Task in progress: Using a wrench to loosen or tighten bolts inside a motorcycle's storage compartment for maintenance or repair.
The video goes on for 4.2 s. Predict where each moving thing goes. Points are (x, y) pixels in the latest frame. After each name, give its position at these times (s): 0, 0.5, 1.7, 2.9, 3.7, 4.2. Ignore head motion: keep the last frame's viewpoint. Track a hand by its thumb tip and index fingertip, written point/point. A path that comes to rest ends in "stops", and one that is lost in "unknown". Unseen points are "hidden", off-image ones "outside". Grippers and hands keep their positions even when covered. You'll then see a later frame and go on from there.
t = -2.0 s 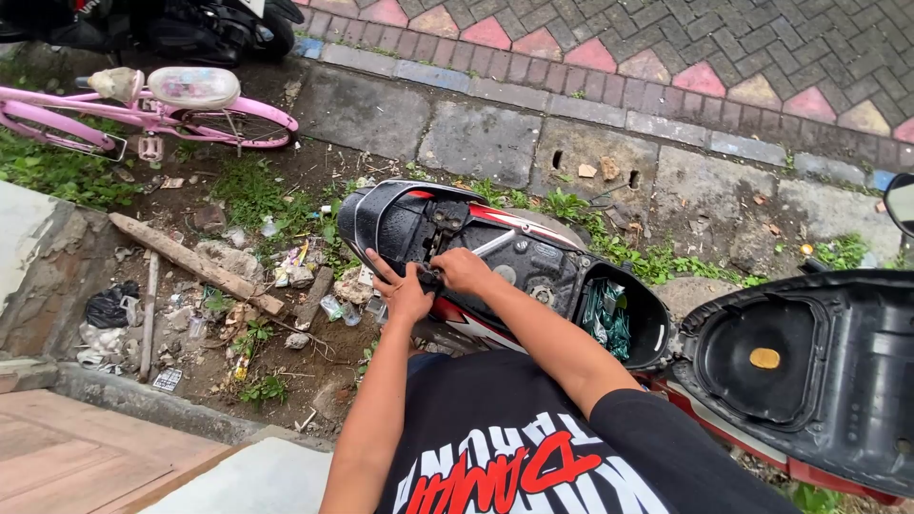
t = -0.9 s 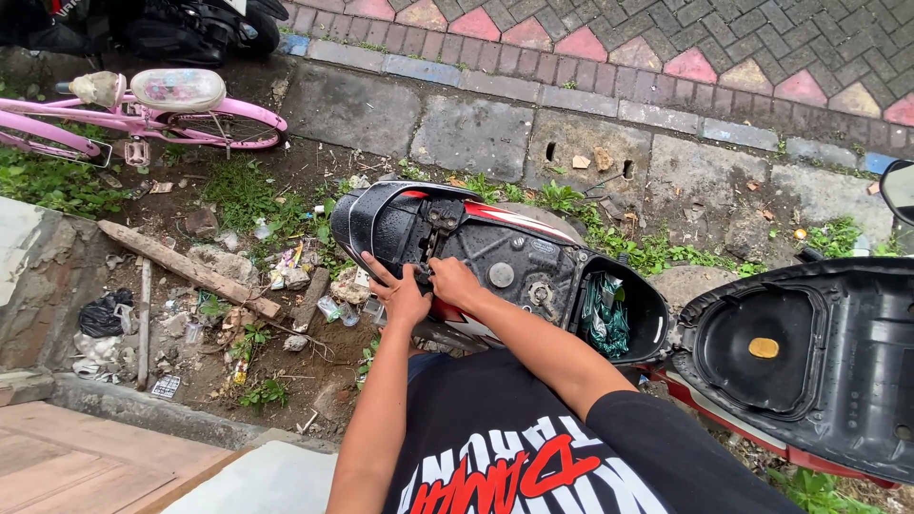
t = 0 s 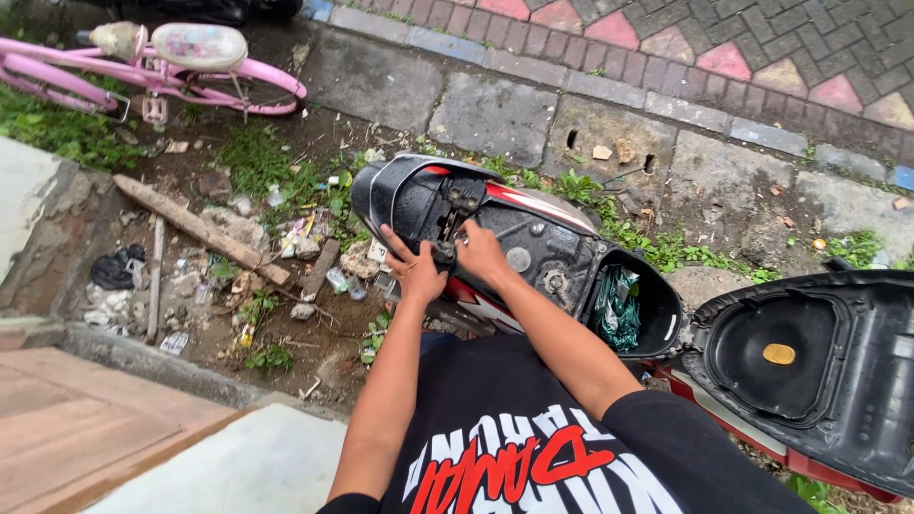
silver ring wrench: (463, 241) (459, 251) (499, 213) (495, 211) (512, 287) (509, 264)
right hand: (456, 245)/(458, 235) (456, 256)/(458, 248) (455, 250)/(440, 249) (456, 254)/(445, 251) (447, 260)/(449, 251) (446, 259)/(440, 251)

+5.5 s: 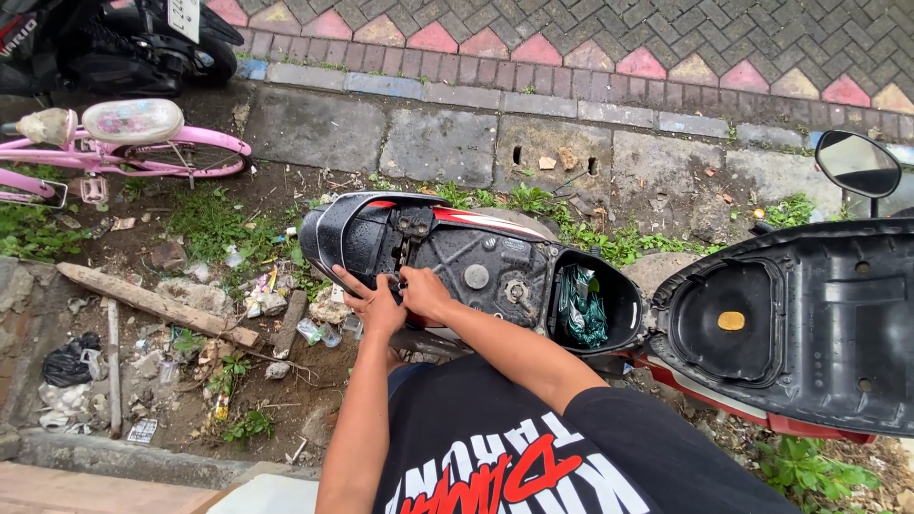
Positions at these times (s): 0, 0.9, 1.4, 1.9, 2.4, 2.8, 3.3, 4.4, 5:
silver ring wrench: hidden hidden (418, 266) (408, 284) (450, 242) (463, 282) (410, 282) (411, 275) (461, 277)
right hand: (401, 294)/(403, 284) (403, 291)/(403, 283) (414, 268)/(414, 263) (408, 289)/(408, 282) (413, 278)/(404, 274) (409, 278)/(407, 272) (404, 287)/(406, 278) (410, 280)/(408, 271) (410, 285)/(404, 279)

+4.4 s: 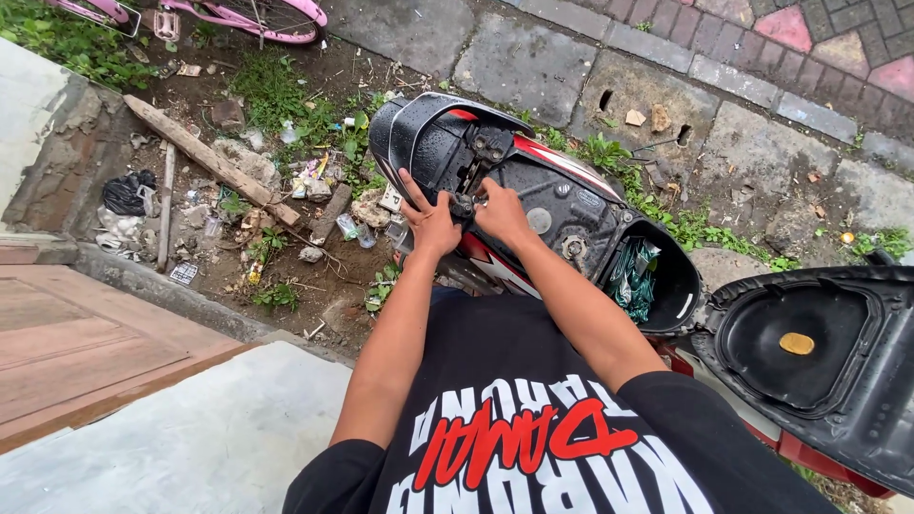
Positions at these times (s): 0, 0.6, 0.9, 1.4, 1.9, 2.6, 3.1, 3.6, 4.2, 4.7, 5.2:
silver ring wrench: (480, 204) (530, 220) (527, 181) (476, 211) (531, 208) (473, 212) (477, 213) (560, 156) (517, 203) (508, 211) (494, 234)
right hand: (478, 209)/(478, 199) (475, 213)/(470, 205) (481, 209)/(468, 204) (470, 215)/(474, 205) (481, 212)/(470, 207) (469, 213)/(476, 210) (473, 211)/(479, 208) (547, 140)/(535, 136) (514, 202)/(509, 208) (517, 222)/(514, 231) (503, 247)/(495, 250)

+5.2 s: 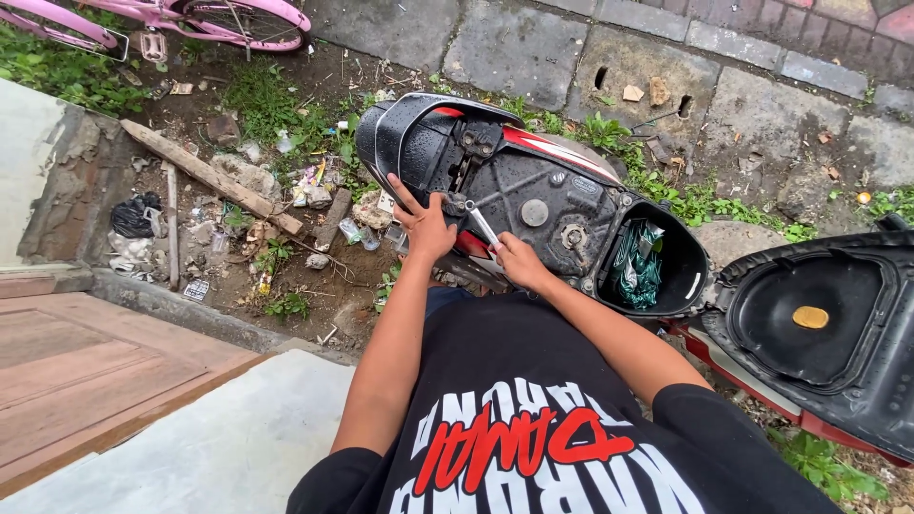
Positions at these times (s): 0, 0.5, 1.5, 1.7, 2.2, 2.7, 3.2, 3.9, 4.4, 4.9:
silver ring wrench: (487, 231) (484, 223) (513, 221) (504, 227) (504, 228) (502, 232) (497, 230) (502, 219) (515, 221) (512, 222)
left hand: (453, 226)/(442, 204) (452, 225)/(440, 206) (459, 200)/(460, 201) (462, 202)/(461, 202) (463, 205)/(457, 205) (457, 205)/(457, 206) (469, 208)/(457, 200) (460, 213)/(461, 200) stops
right hand: (498, 244)/(490, 248) (496, 233)/(494, 235) (525, 233)/(522, 230) (518, 238)/(515, 235) (519, 238)/(516, 234) (517, 244)/(513, 240) (513, 243)/(511, 239) (512, 245)/(508, 224) (523, 242)/(518, 227) (520, 243)/(516, 228)

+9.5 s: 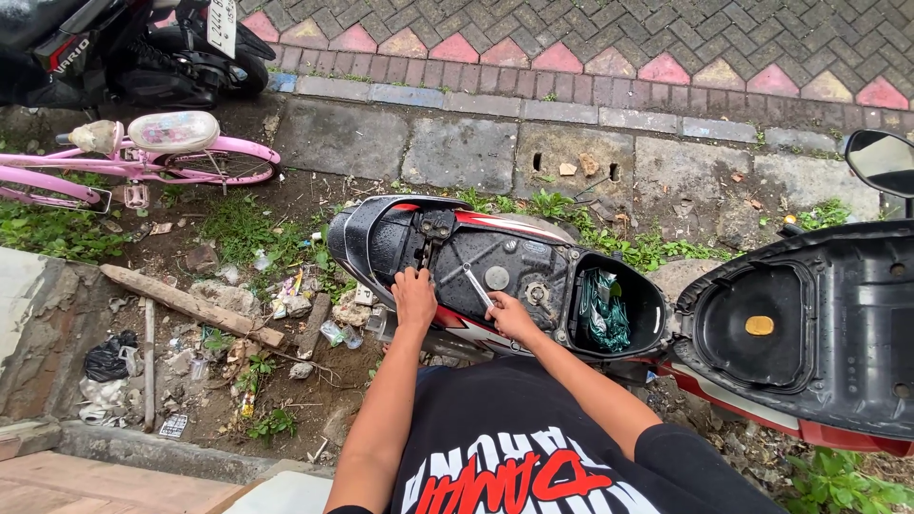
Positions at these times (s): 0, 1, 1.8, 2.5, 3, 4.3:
silver ring wrench: (478, 290) (458, 299) (454, 299) (455, 299) (459, 274) (497, 270)
right hand: (490, 307)/(484, 294) (475, 311)/(468, 308) (470, 312)/(462, 312) (471, 308)/(462, 310) (465, 271)/(473, 273) (509, 275)/(512, 294)

